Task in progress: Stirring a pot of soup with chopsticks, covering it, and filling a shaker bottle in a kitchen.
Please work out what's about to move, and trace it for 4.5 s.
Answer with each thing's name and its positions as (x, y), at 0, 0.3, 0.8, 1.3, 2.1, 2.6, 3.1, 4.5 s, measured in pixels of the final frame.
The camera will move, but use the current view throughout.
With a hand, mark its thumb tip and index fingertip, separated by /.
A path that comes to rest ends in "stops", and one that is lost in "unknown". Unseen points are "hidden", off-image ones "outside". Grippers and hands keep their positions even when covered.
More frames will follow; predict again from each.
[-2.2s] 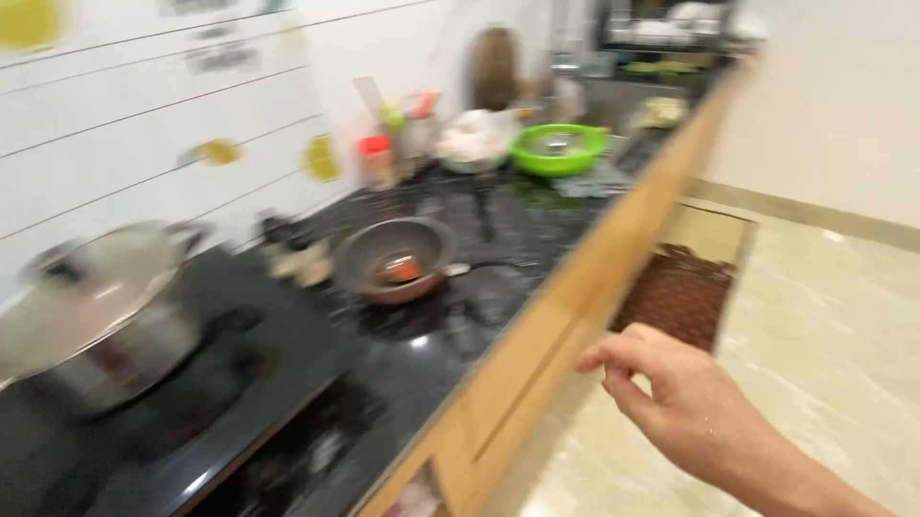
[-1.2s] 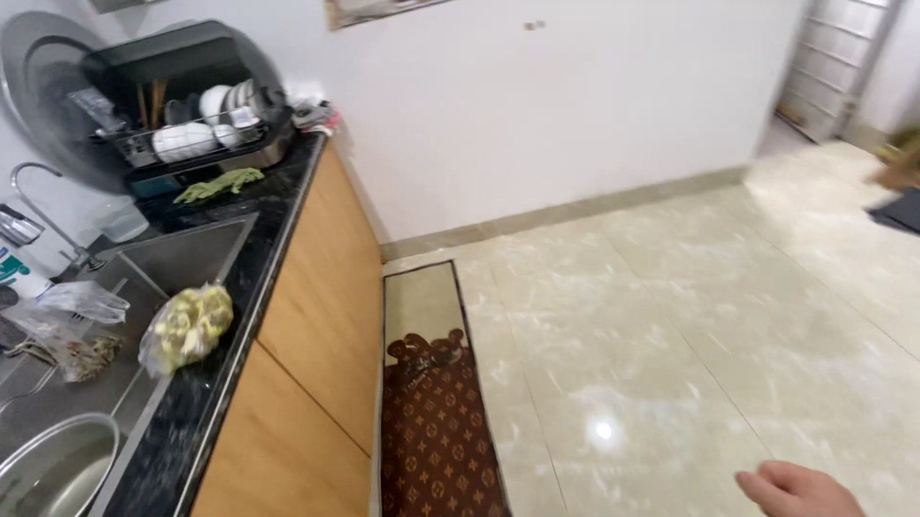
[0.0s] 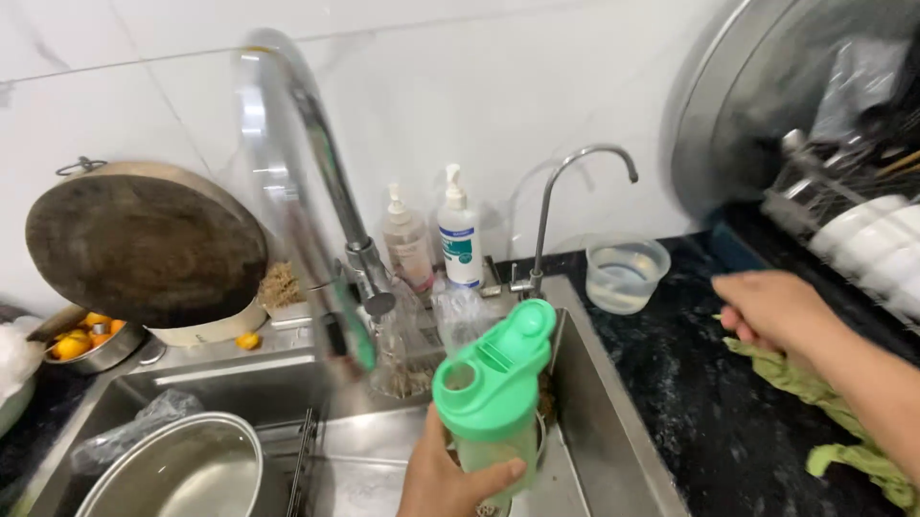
green shaker bottle: (492, 416) (533, 349) (557, 298) (567, 302) (574, 320) (576, 326) (575, 326) (575, 314)
clear plastic measuring jug: (624, 274) (660, 224) (653, 209) (648, 223) (626, 237) (629, 234) (630, 224) (630, 203)
left hand: (514, 471)/(468, 389) (565, 388)/(513, 335) (589, 330)/(536, 293) (596, 330)/(543, 300) (596, 347)/(548, 316) (601, 355)/(550, 325) (601, 355)/(550, 326) (603, 342)/(550, 317)
right hand: (723, 284)/(725, 320) (706, 209)/(702, 233) (695, 195)/(689, 208) (679, 186)/(690, 199) (646, 197)/(644, 205) (647, 194)/(647, 203) (645, 185)/(646, 192) (639, 165)/(644, 165)

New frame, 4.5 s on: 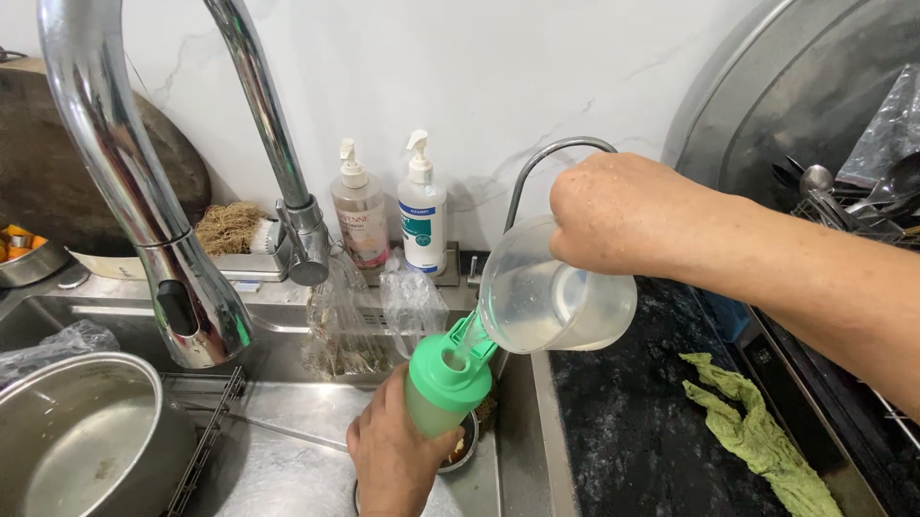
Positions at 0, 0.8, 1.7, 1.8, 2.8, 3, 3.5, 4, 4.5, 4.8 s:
green shaker bottle: (446, 385) (448, 378) (446, 373) (447, 373) (377, 387) (367, 385) (372, 380) (372, 368) (385, 366) (459, 343)
clear plastic measuring jug: (556, 290) (537, 268) (516, 265) (512, 263) (599, 279) (614, 275) (598, 291) stops
left hand: (453, 442)/(408, 370) (467, 429)/(407, 361) (461, 424)/(404, 359) (460, 425)/(404, 358) (410, 432)/(341, 378) (400, 428)/(334, 379) (402, 423)/(343, 371) (401, 420)/(336, 356) (422, 422)/(354, 353) (486, 404)/(433, 325)
right hand: (584, 239)/(603, 242) (554, 209)/(564, 216) (509, 205)/(515, 205) (495, 207)/(501, 206) (652, 267)/(652, 288) (658, 276)/(654, 291) (627, 275)/(622, 259) (461, 300)/(454, 268) (449, 290)/(449, 246) (486, 340)/(463, 287)

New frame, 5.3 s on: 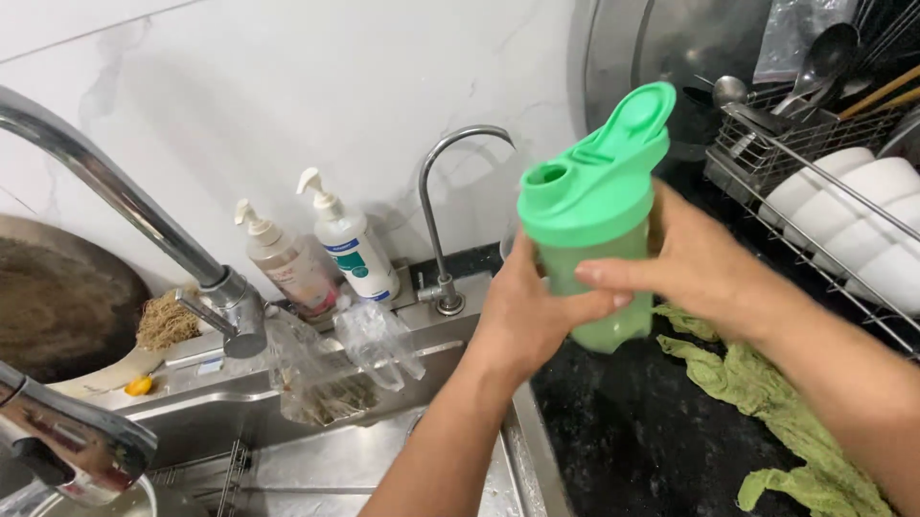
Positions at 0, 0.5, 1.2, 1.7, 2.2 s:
green shaker bottle: (597, 237) (623, 194) (599, 188) stops
left hand: (614, 307)/(563, 225) (449, 242)/(445, 213) (450, 272)/(452, 247) (449, 287)/(450, 265) (452, 292)/(452, 271)
right hand: (591, 283)/(595, 191) (611, 221)/(623, 163) (587, 211)/(600, 162) stops

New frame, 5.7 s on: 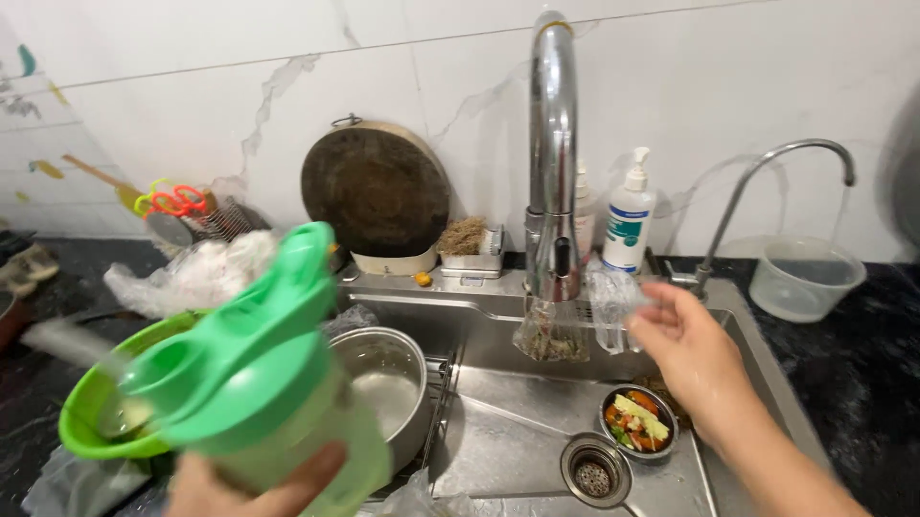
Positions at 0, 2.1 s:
right hand: (632, 330)/(643, 297) (798, 340)/(817, 295)

